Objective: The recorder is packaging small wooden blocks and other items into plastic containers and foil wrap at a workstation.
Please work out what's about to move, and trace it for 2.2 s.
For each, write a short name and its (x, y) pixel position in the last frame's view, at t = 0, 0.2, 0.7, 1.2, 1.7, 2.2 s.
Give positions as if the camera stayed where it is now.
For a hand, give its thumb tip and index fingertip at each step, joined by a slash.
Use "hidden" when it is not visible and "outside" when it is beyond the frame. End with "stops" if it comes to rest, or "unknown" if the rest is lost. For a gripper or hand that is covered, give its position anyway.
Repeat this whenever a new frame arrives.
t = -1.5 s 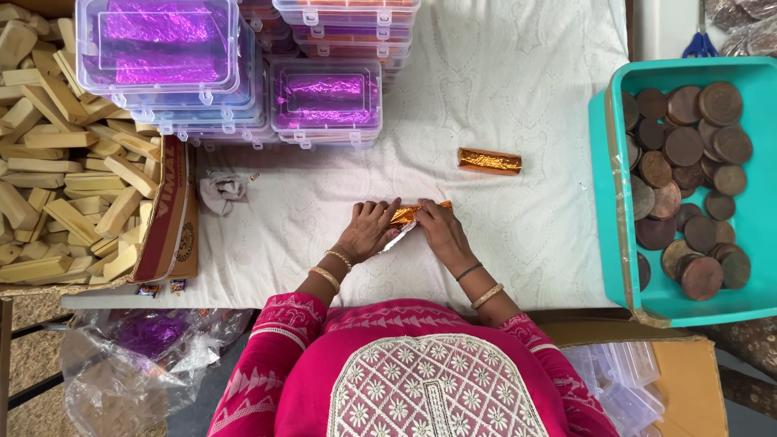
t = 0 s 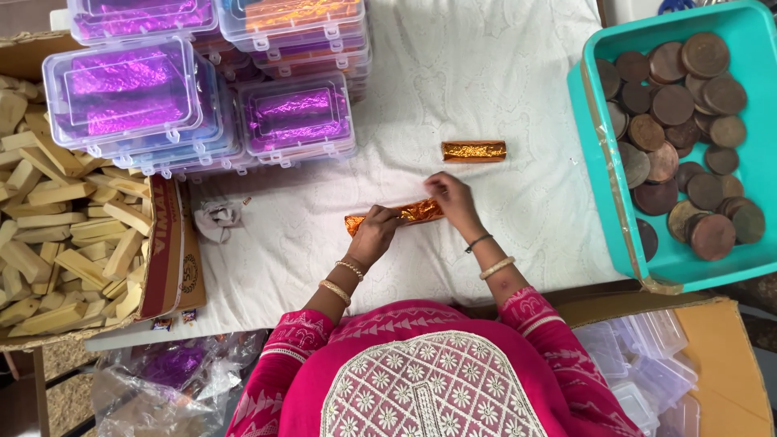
left hand: (395, 227)/(407, 219) (396, 223)/(407, 219) (395, 223)/(405, 218) (396, 220)/(400, 210) (394, 237)/(385, 218) (390, 237)/(391, 219)
right hand: (427, 190)/(426, 187) (443, 193)/(443, 192) (452, 191)/(454, 187) (411, 214)/(409, 201) (413, 230)/(412, 221) (419, 231)/(416, 222)

